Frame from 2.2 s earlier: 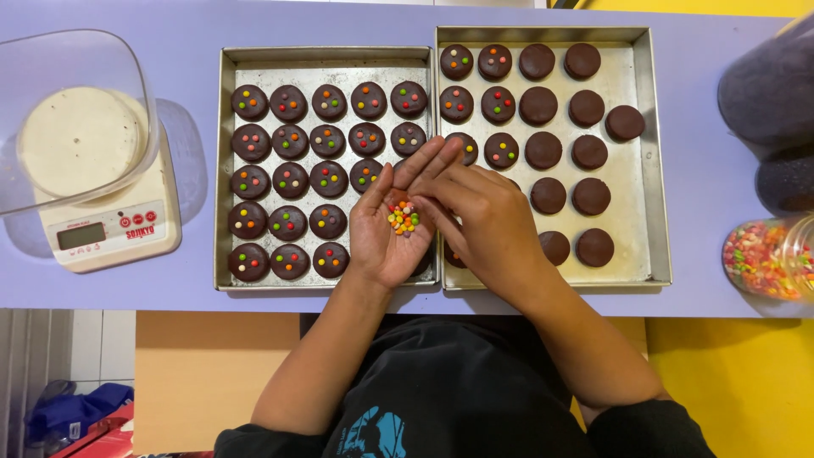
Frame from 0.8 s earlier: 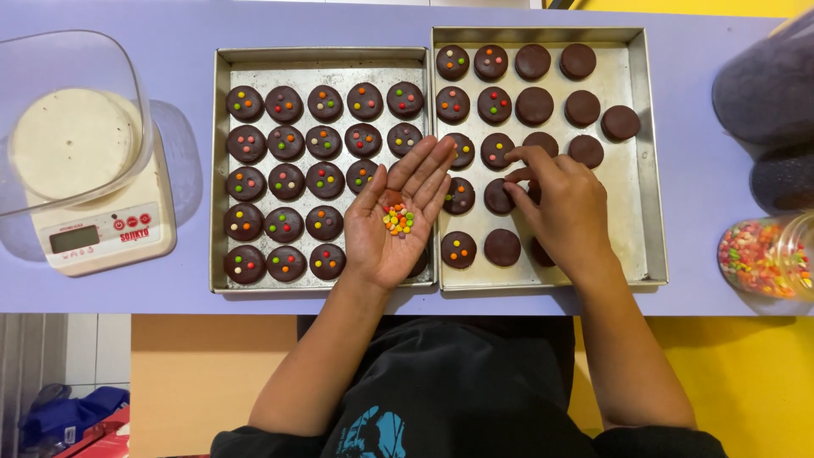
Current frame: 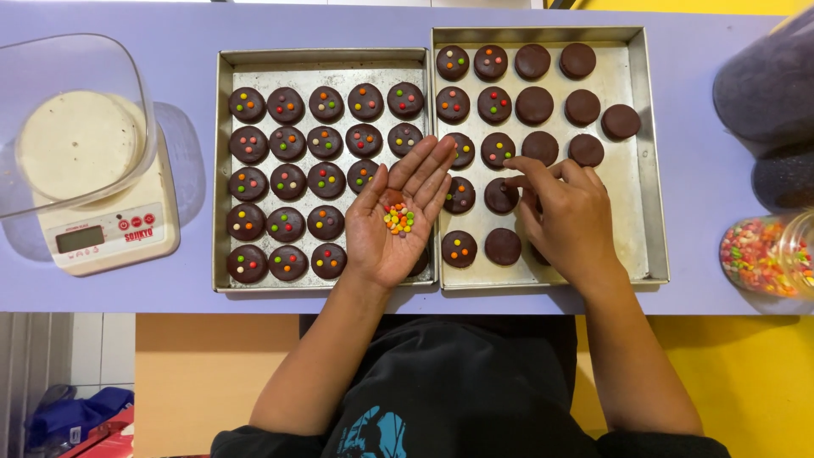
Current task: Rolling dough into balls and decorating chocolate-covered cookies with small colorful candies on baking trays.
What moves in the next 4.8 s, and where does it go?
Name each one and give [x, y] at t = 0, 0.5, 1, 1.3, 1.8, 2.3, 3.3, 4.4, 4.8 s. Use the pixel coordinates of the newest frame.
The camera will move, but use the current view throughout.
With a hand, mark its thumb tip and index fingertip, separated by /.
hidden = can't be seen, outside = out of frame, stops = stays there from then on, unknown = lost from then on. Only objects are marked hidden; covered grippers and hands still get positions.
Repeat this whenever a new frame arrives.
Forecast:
right hand: [530, 195]/[511, 167] [445, 204]/[438, 188] [422, 215]/[423, 204] [503, 194]/[505, 188] [506, 208]/[507, 202] [429, 217]/[427, 205] [518, 195]/[519, 188] [495, 199]/[490, 189] [411, 202]/[405, 205]

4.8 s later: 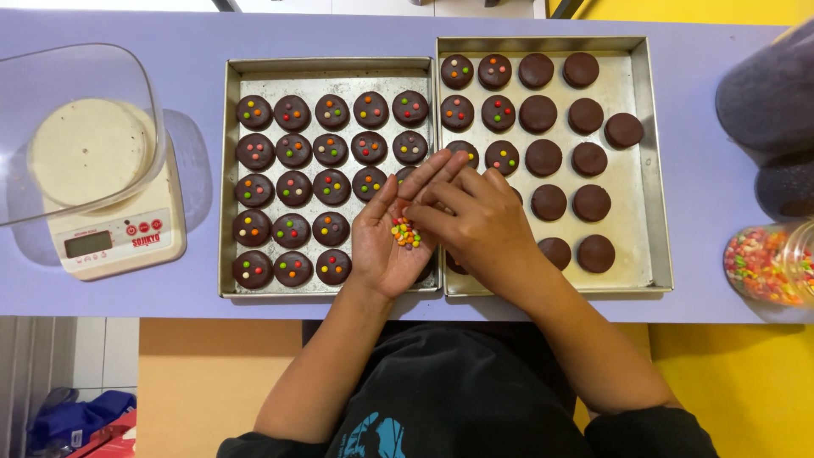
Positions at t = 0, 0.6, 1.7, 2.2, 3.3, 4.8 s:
right hand: [416, 209]/[410, 212] [452, 212]/[446, 209] [475, 238]/[470, 232] [418, 234]/[417, 227] [521, 259]/[520, 251] [515, 254]/[515, 245]

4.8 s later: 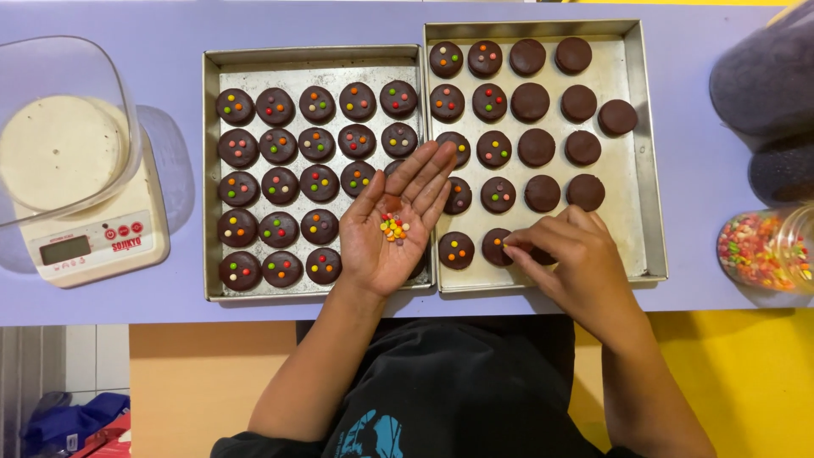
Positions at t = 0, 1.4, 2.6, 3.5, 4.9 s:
right hand: [509, 249]/[509, 239] [405, 230]/[402, 217] [558, 193]/[556, 187] [400, 221]/[397, 215] [565, 199]/[556, 187]

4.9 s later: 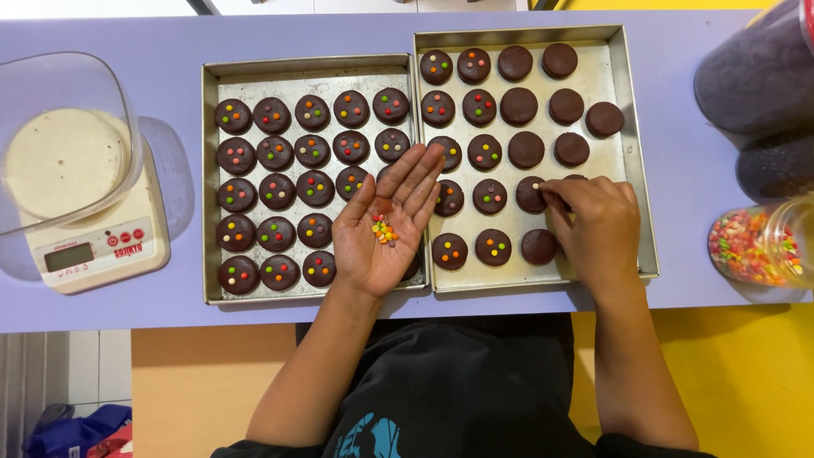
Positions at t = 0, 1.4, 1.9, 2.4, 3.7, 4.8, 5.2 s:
right hand: [554, 200]/[544, 188] [382, 217]/[378, 211] [380, 223]/[380, 220] [538, 196]/[541, 190] [404, 242]/[405, 232] [549, 248]/[547, 243] [540, 244]/[533, 236]

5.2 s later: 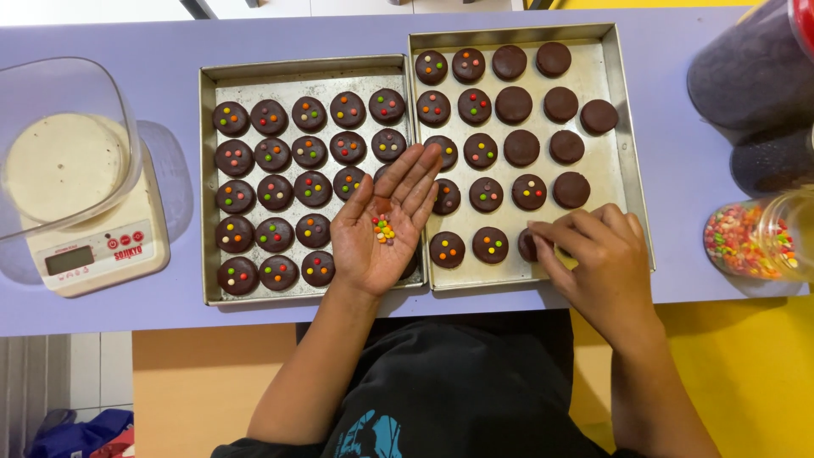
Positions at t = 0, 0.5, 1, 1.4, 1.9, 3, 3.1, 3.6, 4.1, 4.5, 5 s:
right hand: [538, 240]/[531, 233] [391, 233]/[389, 223] [397, 233]/[396, 223] [550, 242]/[553, 236] [554, 246]/[556, 243] [402, 228]/[400, 221] [382, 224]/[382, 216] [375, 216]/[378, 210] [537, 241]/[543, 238] [539, 243]/[545, 246] [537, 246]/[532, 237]

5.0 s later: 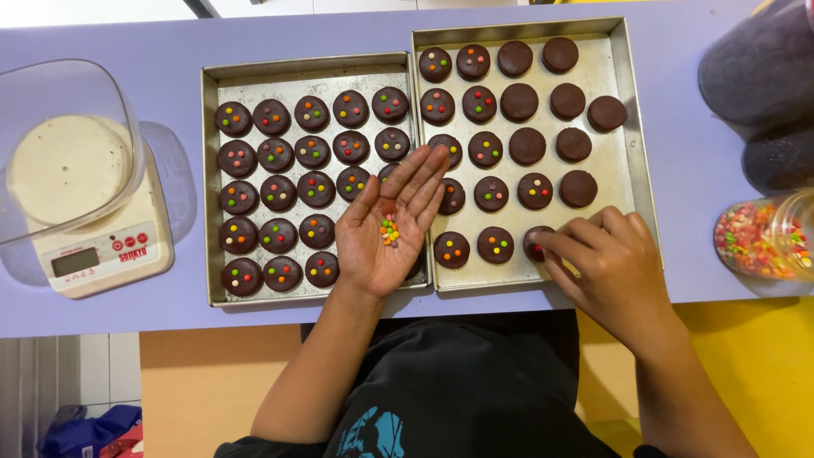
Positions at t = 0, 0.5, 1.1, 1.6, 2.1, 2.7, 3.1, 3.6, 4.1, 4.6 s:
small purple candy: hidden hidden [504, 186] [580, 179] stops
right hand: [542, 247]/[537, 238] [393, 245]/[394, 233] [499, 189]/[501, 181] [583, 178]/[590, 176] [595, 191]/[582, 180] [391, 221]/[382, 218] [381, 217]/[380, 209] [380, 214]/[382, 211] [595, 183]/[601, 179] [596, 191]/[598, 186]

